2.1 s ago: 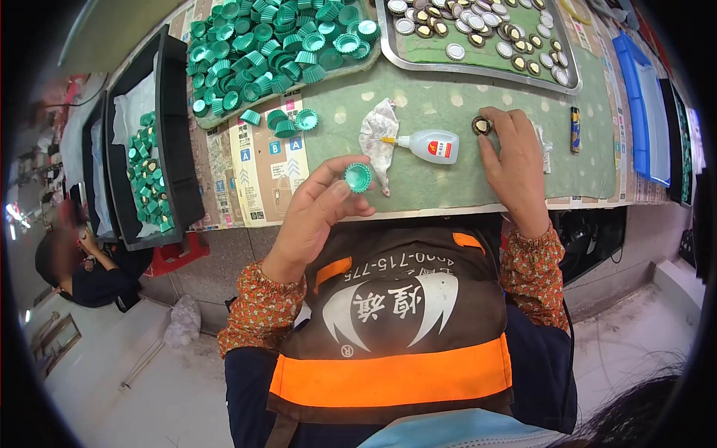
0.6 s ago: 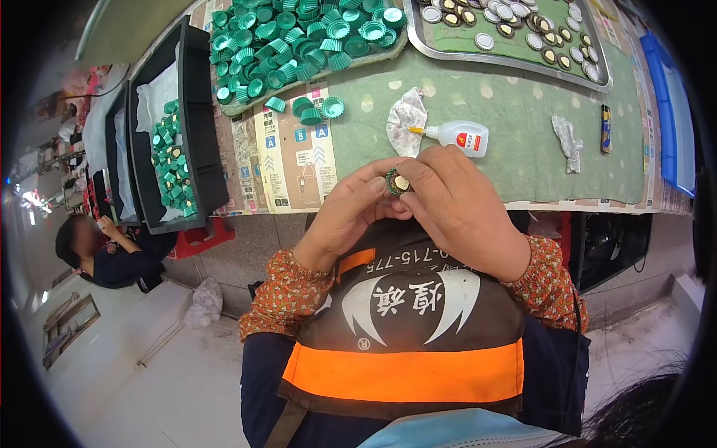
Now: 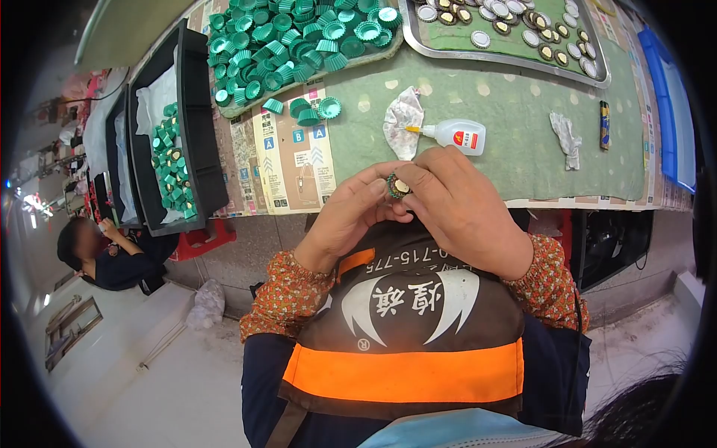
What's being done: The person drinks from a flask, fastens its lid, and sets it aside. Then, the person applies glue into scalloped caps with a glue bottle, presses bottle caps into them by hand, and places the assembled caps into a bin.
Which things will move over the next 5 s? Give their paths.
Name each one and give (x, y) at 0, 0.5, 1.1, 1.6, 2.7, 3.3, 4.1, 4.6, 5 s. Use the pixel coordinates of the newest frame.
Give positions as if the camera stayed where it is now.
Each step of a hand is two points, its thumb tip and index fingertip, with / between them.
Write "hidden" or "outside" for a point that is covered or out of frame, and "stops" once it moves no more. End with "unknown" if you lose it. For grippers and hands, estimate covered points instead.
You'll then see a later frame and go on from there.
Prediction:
white glue bottle with yellow nozzle: (457, 136) (457, 136) (457, 136) (457, 136) (457, 136) (457, 136) (445, 137) (448, 134) (438, 159)
green scalloped cap: (397, 185) (398, 192) (397, 187) (398, 191) (397, 191) (343, 170) hidden hidden hidden
brown and gold bottle cap: (401, 186) (402, 194) (396, 191) (397, 196) hidden (344, 171) hidden hidden hidden
green scalloped cap: (328, 108) (328, 108) (328, 108) (328, 108) (328, 108) (328, 108) (328, 108) (361, 135) (400, 170)
left hand: (381, 183)/(406, 167) (393, 196)/(407, 171) (397, 193)/(394, 172) (397, 197)/(393, 178) (393, 193)/(392, 182) (341, 172)/(336, 155) (301, 122)/(294, 107) (352, 141)/(345, 123) (397, 169)/(394, 156)
right hand: (418, 204)/(401, 171) (418, 207)/(408, 183) (406, 206)/(416, 187) (404, 207)/(418, 195) (403, 201)/(416, 194) (427, 180)/(422, 178) (458, 153)/(446, 113) (446, 152)/(439, 112) (412, 179)/(419, 130)

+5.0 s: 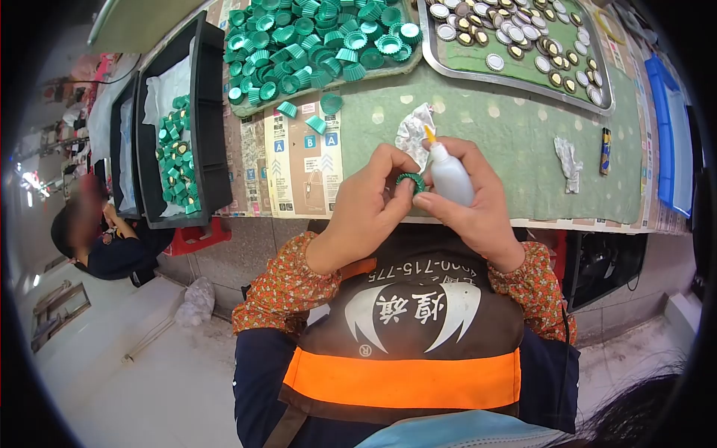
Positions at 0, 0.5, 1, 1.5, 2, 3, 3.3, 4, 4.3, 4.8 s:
white glue bottle with yellow nozzle: (449, 176) (448, 176) (466, 217) (448, 226) (451, 221) (462, 157) stops
green scalloped cap: (410, 184) (422, 191) (397, 180) (402, 186) (398, 186) (380, 174) (381, 175) (391, 177) (399, 180) (402, 184)
brown and gold bottle cap with white underside: (494, 62) (494, 62) (494, 62) (494, 62) (494, 62) (494, 62) (494, 62) (509, 141) (509, 142) (482, 157)
left hand: (409, 183)/(407, 170) (415, 199)/(421, 176) (385, 182)/(406, 161) (389, 189)/(410, 167) (384, 186)/(405, 174) (374, 189)/(378, 157) (372, 186)/(379, 158) (377, 178)/(396, 163) (387, 181)/(408, 168) (386, 187)/(408, 169)
right hand: (424, 194)/(433, 147) (430, 186)/(439, 152) (446, 227)/(452, 190) (429, 234)/(435, 201) (432, 227)/(441, 197) (464, 155)/(468, 134) (509, 64)/(512, 54) (526, 152)/(520, 142) (519, 156)/(525, 137) (485, 176)/(491, 149)

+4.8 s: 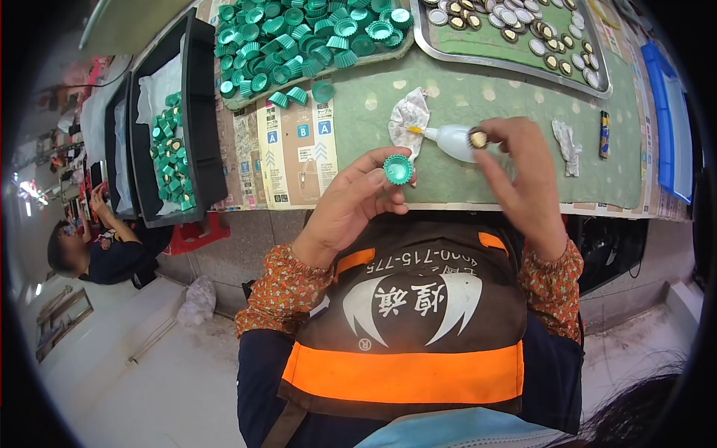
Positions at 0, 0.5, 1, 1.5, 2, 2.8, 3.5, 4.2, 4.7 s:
green scalloped cap: (398, 169) (403, 178) (406, 180) (410, 183) (403, 186) (412, 191) (405, 194) (382, 180) (293, 162)
brown and gold bottle cap with white underside: (478, 139) (410, 180) (411, 182) (413, 185) (412, 190) (411, 198) (396, 190) (382, 183) (296, 162)
left hand: (381, 172)/(403, 154) (391, 178)/(407, 160) (395, 183)/(408, 163) (400, 187)/(411, 165) (406, 192)/(409, 174) (408, 196)/(407, 180) (406, 196)/(402, 182) (383, 178)/(379, 167) (294, 162)/(292, 151)
right hand: (482, 158)/(488, 130) (424, 196)/(418, 166) (425, 198)/(420, 168) (427, 201)/(420, 173) (420, 210)/(415, 183) (416, 206)/(429, 194) (409, 208)/(425, 197) (426, 188)/(421, 181) (451, 172)/(446, 169)

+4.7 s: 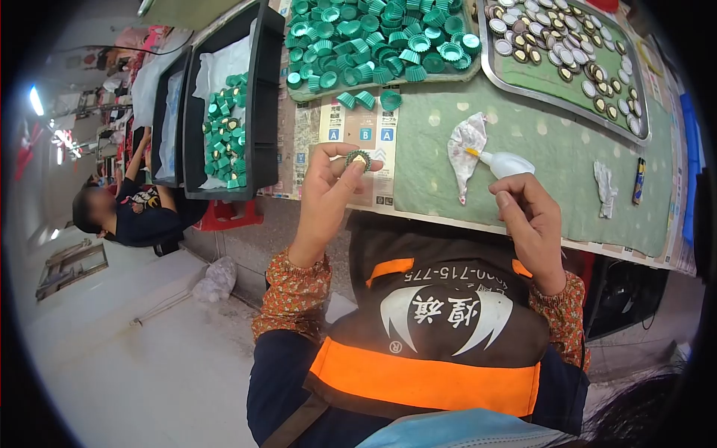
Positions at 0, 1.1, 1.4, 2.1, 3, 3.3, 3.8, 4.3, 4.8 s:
white glue bottle with yellow nozzle: (509, 167) (501, 168) (514, 173) (483, 203) (501, 236) (490, 239) (487, 239) (516, 190) (506, 173)
green scalloped cap: (390, 99) (387, 103) (414, 130) (466, 214) (448, 191) (449, 194) (448, 196) (425, 181) (430, 179)
left hand: (358, 162)/(357, 151) (383, 101)/(381, 89) (410, 130)/(407, 119) (459, 197)/(465, 195) (437, 194)/(458, 177) (439, 199)/(456, 176) (440, 199)/(455, 180) (426, 193)/(426, 168) (429, 197)/(430, 165)
right hand: (502, 196)/(497, 192) (507, 184)/(504, 145) (497, 186)/(505, 158) (481, 210)/(481, 185) (479, 244)/(494, 210) (473, 246)/(487, 220) (472, 245)/(483, 222) (509, 191)/(511, 173) (503, 172)/(507, 156)

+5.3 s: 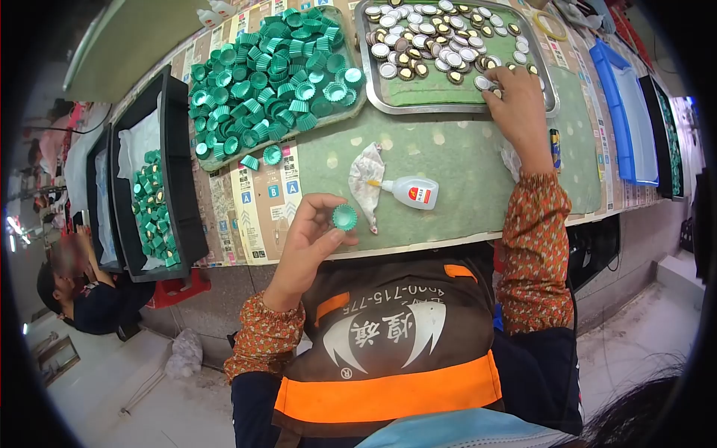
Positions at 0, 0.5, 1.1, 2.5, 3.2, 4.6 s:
green scalloped cap: (344, 217) (343, 216) (352, 228) (365, 235) (370, 237) (365, 244)
brown and gold bottle cap with white underside: (484, 82) (466, 137) (464, 166) (369, 237) (373, 239) hidden
left hand: (342, 232)/(339, 203) (337, 227)/(342, 203) (342, 235)/(354, 212) (356, 241)/(369, 217) (362, 242)/(374, 219) (366, 248)/(363, 234)
right hand: (493, 90)/(492, 77) (477, 136)/(476, 130) (476, 178)/(468, 157) (381, 254)/(375, 225) (388, 253)/(376, 228) (374, 257)/(385, 243)

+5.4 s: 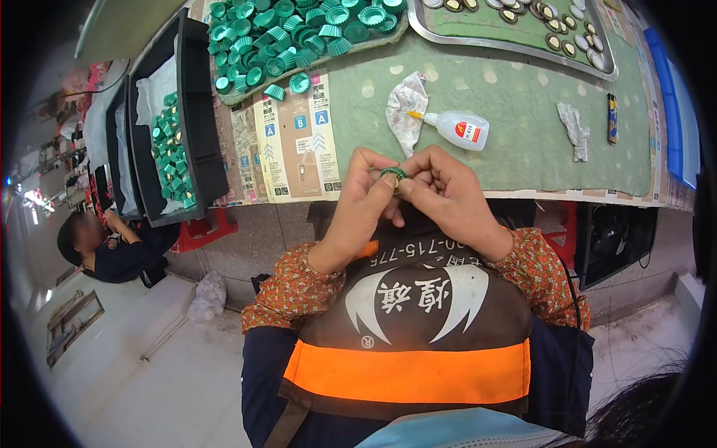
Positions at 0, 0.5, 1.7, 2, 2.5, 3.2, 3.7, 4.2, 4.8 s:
white glue bottle with yellow nozzle: (460, 129) (460, 129) (460, 129) (460, 129) (460, 129) (460, 129) (457, 124) (450, 155) (449, 156)
green scalloped cap: (393, 176) (284, 151) (177, 170) (180, 176) (178, 179) hidden hidden hidden hidden
brown and gold bottle cap with white underside: (395, 183) (285, 153) (177, 170) (180, 176) (178, 179) hidden hidden hidden hidden
green scalloped cap: (274, 92) (274, 92) (274, 92) (274, 92) (274, 92) (274, 92) (283, 101) (407, 161) (397, 161)
left hand: (392, 177)/(390, 165) (285, 154)/(280, 139) (171, 172)/(174, 165) (173, 176)/(174, 170) (172, 179)/(172, 178) (201, 143)/(193, 130) (277, 112)/(268, 101) (396, 178)/(401, 156) (386, 168)/(403, 144)
right hand: (406, 184)/(406, 178) (449, 171)/(440, 164) (466, 154)/(457, 145) (468, 152)/(458, 143) (462, 155)/(455, 148) (471, 148)/(460, 129) (461, 137)/(448, 100) (409, 175)/(423, 141) (425, 171)/(428, 133)

